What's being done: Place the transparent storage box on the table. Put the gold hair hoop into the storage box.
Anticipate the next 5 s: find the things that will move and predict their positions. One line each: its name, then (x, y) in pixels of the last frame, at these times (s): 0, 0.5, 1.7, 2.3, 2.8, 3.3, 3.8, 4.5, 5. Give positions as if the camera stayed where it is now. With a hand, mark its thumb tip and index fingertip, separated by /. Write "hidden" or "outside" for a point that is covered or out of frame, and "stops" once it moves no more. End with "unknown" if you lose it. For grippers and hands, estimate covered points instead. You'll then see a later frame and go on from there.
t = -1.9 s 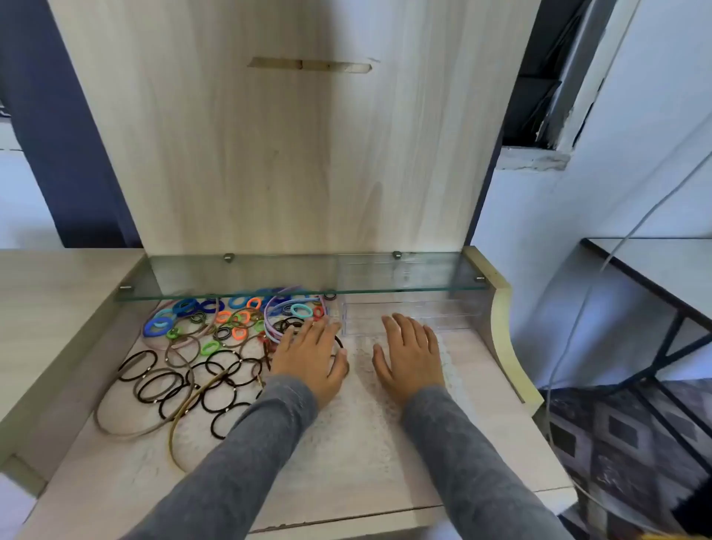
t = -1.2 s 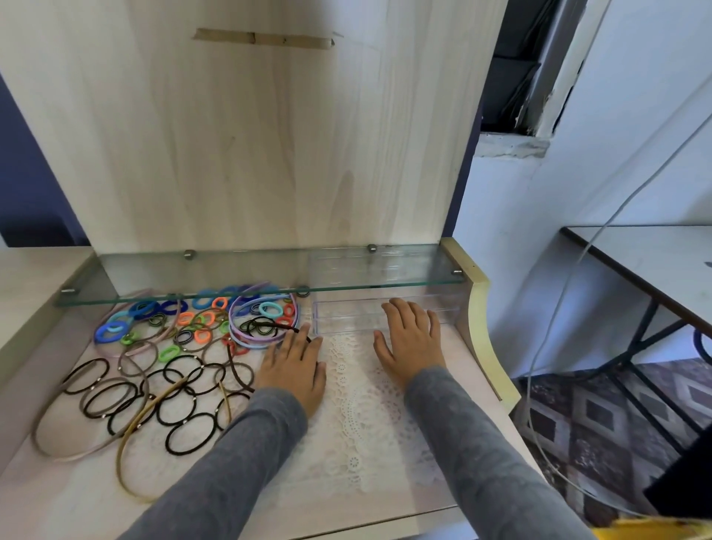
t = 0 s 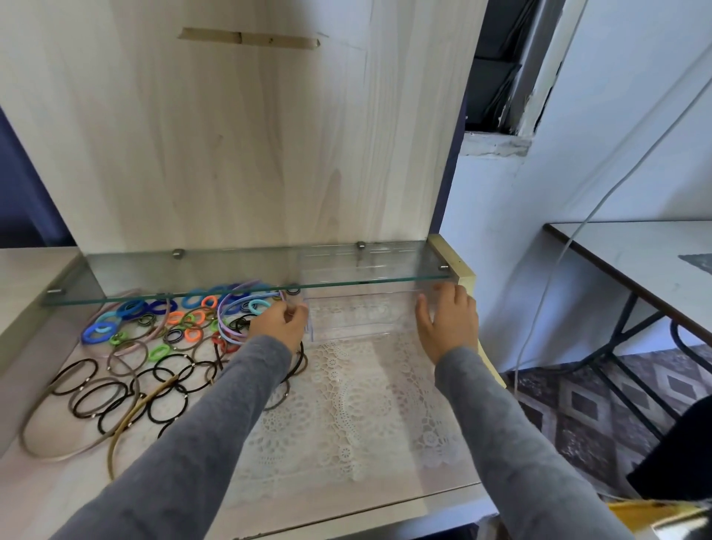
transparent storage box: (374, 307) (374, 309) (381, 359) (382, 363) (384, 362) (387, 355) stops
gold hair hoop: (139, 423) (139, 423) (139, 423) (139, 423) (139, 423) (139, 423) (139, 423) (142, 455) (146, 396)
dark brown hair hoop: (272, 336) (272, 336) (272, 336) (272, 336) (272, 336) (272, 336) (272, 336) (263, 346) (267, 318)
left hand: (304, 303)/(301, 316) (311, 308)/(309, 311) (309, 354)/(308, 355) (312, 361)/(309, 362) (315, 359)/(312, 359) (283, 350)/(282, 339) (186, 406)/(192, 396) (138, 508)/(146, 497) (150, 396)/(159, 393)
right hand: (423, 294)/(437, 288) (431, 303)/(452, 285) (450, 344)/(467, 324) (446, 353)/(462, 336) (449, 350)/(463, 332) (385, 335)/(395, 314) (281, 372)/(276, 355) (286, 367)/(273, 357) (272, 318)/(266, 312)

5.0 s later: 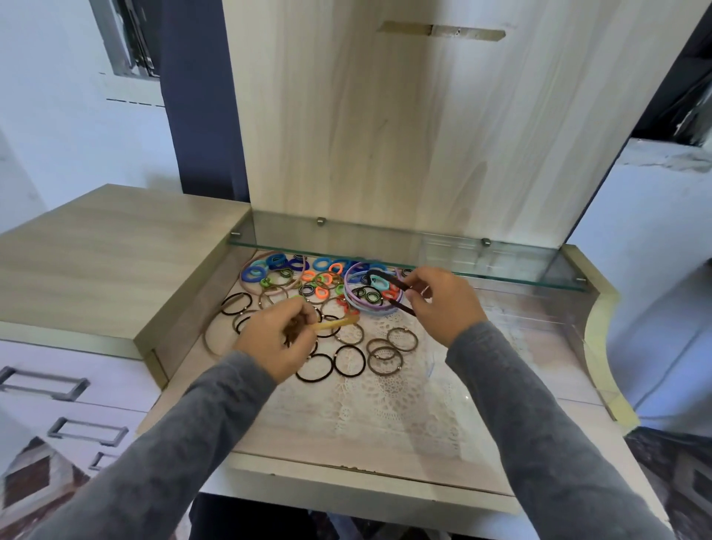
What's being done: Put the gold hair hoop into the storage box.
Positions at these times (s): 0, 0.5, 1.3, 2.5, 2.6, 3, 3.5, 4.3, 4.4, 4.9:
gold hair hoop: (325, 323) (335, 271) (318, 283) (206, 262) (203, 264) (200, 266) (203, 269) (217, 263) (228, 266) (280, 263)
dark brown hair hoop: (392, 292) (373, 292) (328, 299) (233, 265) (231, 266) (230, 268) (231, 272) (243, 268) (252, 269) (296, 272)
beige hair hoop: (228, 332) (228, 332) (228, 332) (244, 335) (245, 335) (271, 328) (279, 324) (302, 283) (305, 275) (306, 273)
left hand: (313, 328)/(316, 328) (324, 266)/(329, 265) (331, 259)/(337, 268) (228, 224)/(235, 227) (226, 226)/(232, 229) (222, 227)/(229, 228) (224, 231)/(232, 233) (238, 228)/(245, 232) (247, 233)/(256, 237) (293, 239)/(298, 241)
right hand: (407, 290)/(402, 283) (363, 262)/(368, 260) (335, 261)/(338, 262) (273, 312)/(282, 309) (277, 313)/(282, 306) (305, 305)/(303, 300) (282, 348)/(287, 339) (327, 275)/(323, 275) (325, 263)/(325, 265) (295, 252)/(295, 242)

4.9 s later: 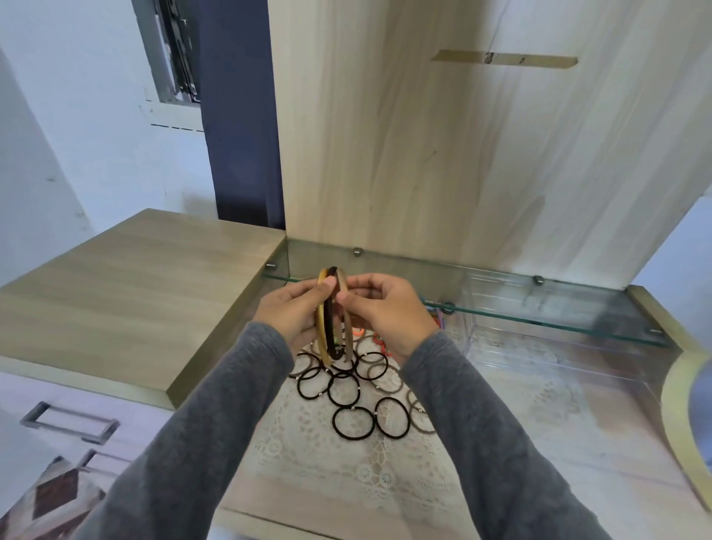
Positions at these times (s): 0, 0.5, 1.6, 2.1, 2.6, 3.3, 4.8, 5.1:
gold hair hoop: (323, 317) (333, 318) (351, 323) (369, 328) (410, 333) (540, 361) (543, 410) (542, 411)
dark brown hair hoop: (333, 312) (340, 312) (346, 306) (375, 323) (420, 333) (544, 360) (545, 407) (544, 408)
beige hair hoop: (345, 316) (352, 314) (367, 321) (392, 327) (447, 339) (582, 367) (573, 412) (570, 412)
left hand: (335, 284)/(339, 285) (341, 281)/(351, 284) (354, 285)/(367, 286) (352, 278)/(366, 290) (422, 313)/(420, 310) (499, 315)/(511, 324) (516, 367)/(521, 362) (513, 365)/(519, 363)
right hand: (336, 298)/(336, 286) (340, 298)/(350, 282) (348, 306)/(363, 284) (370, 307)/(392, 280) (435, 291)/(457, 272) (593, 357)/(612, 343) (599, 415)/(584, 399) (599, 413)/(581, 393)

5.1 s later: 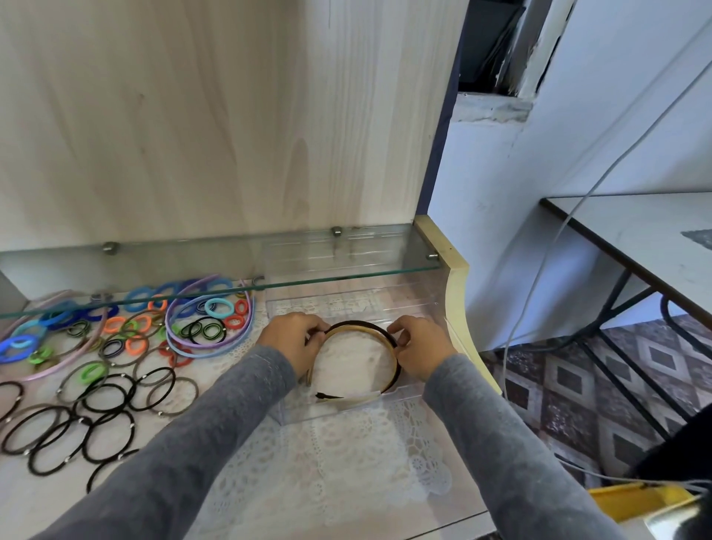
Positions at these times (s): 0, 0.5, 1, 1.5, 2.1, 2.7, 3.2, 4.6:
left hand: (321, 326)/(329, 321) (321, 336)/(329, 332) (321, 339)/(329, 333) (319, 338)/(331, 334) (326, 335)/(331, 331) (328, 395)/(337, 388) (330, 389)/(337, 388) (314, 387)/(328, 337)
right hand: (401, 345)/(387, 331) (403, 341)/(381, 327) (386, 334)/(379, 334) (390, 337)/(380, 337) (386, 332)/(380, 335) (393, 338)/(378, 335) stops

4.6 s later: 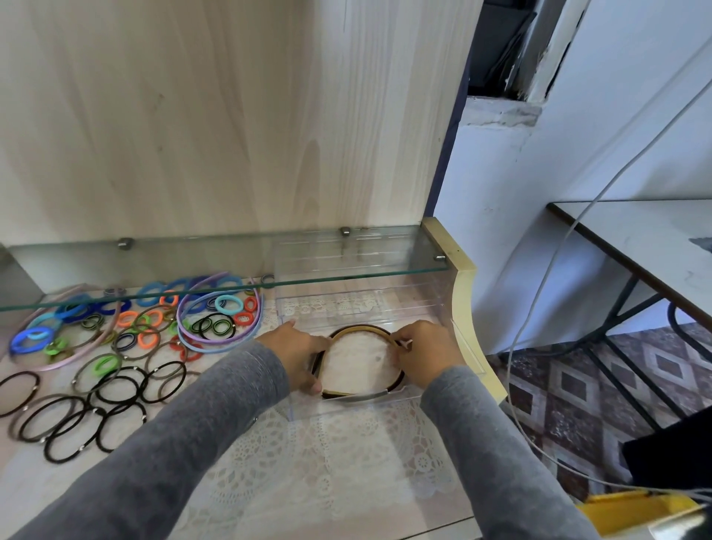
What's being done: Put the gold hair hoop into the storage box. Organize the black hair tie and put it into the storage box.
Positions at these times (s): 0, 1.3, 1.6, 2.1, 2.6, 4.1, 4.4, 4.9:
gold hair hoop: (363, 362) (406, 352) (408, 350) (413, 355) stops
dark brown hair hoop: (360, 360) (406, 354) (408, 352) stops
beige hair hoop: (363, 365) (405, 356) (407, 353) (412, 358) stops
black hair tie: (127, 464) (127, 464) (127, 464) (127, 464) (127, 464) (136, 432) (160, 438) (160, 447)
black hair tie: (187, 430) (187, 430) (187, 430) (187, 430) (187, 430) (182, 399) (176, 399) (158, 439)
left hand: (320, 384)/(335, 335) (325, 353)/(329, 323) (324, 341)/(329, 311) (215, 382)/(228, 359) (104, 449)/(135, 418) (108, 433)/(114, 426) (137, 462)/(141, 457) (118, 423)/(110, 425)
right hand: (398, 340)/(389, 332) (434, 332)/(432, 340) (395, 328)/(391, 321) (243, 376)/(234, 358) (212, 420)/(212, 407) (200, 402)/(195, 400) (193, 404)/(188, 402) (170, 445)/(170, 442)

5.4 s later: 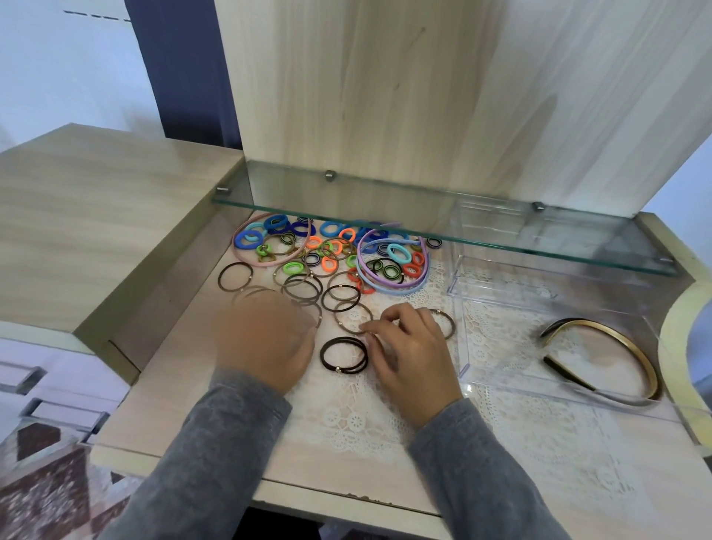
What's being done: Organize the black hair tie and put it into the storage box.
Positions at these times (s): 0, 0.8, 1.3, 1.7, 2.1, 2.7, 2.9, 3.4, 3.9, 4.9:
black hair tie: (310, 323) (309, 321) (342, 341) (345, 350) stops
black hair tie: hidden hidden hidden hidden (283, 317) (284, 317) (284, 317) (346, 333) (347, 345) (340, 352)
tan hair tie: (354, 318) (362, 319) (376, 309) (357, 326) (344, 340) (344, 348) stops
left hand: (310, 330)/(306, 328) (305, 338)/(298, 338) (321, 345)/(324, 345) (325, 357)/(329, 355) (280, 326)/(282, 321) (288, 338)/(283, 334) (285, 337)/(280, 335) (321, 340)/(323, 341) (326, 356)/(331, 353) (302, 325)/(290, 282)
right hand: (372, 332)/(366, 326) (372, 334)/(374, 333) (391, 320)/(385, 320) (380, 331)/(374, 330) (371, 341)/(364, 343) (371, 343)/(360, 342) (383, 330)/(370, 326) (387, 328)/(376, 323) (384, 329)/(375, 326) (354, 375)/(364, 366)

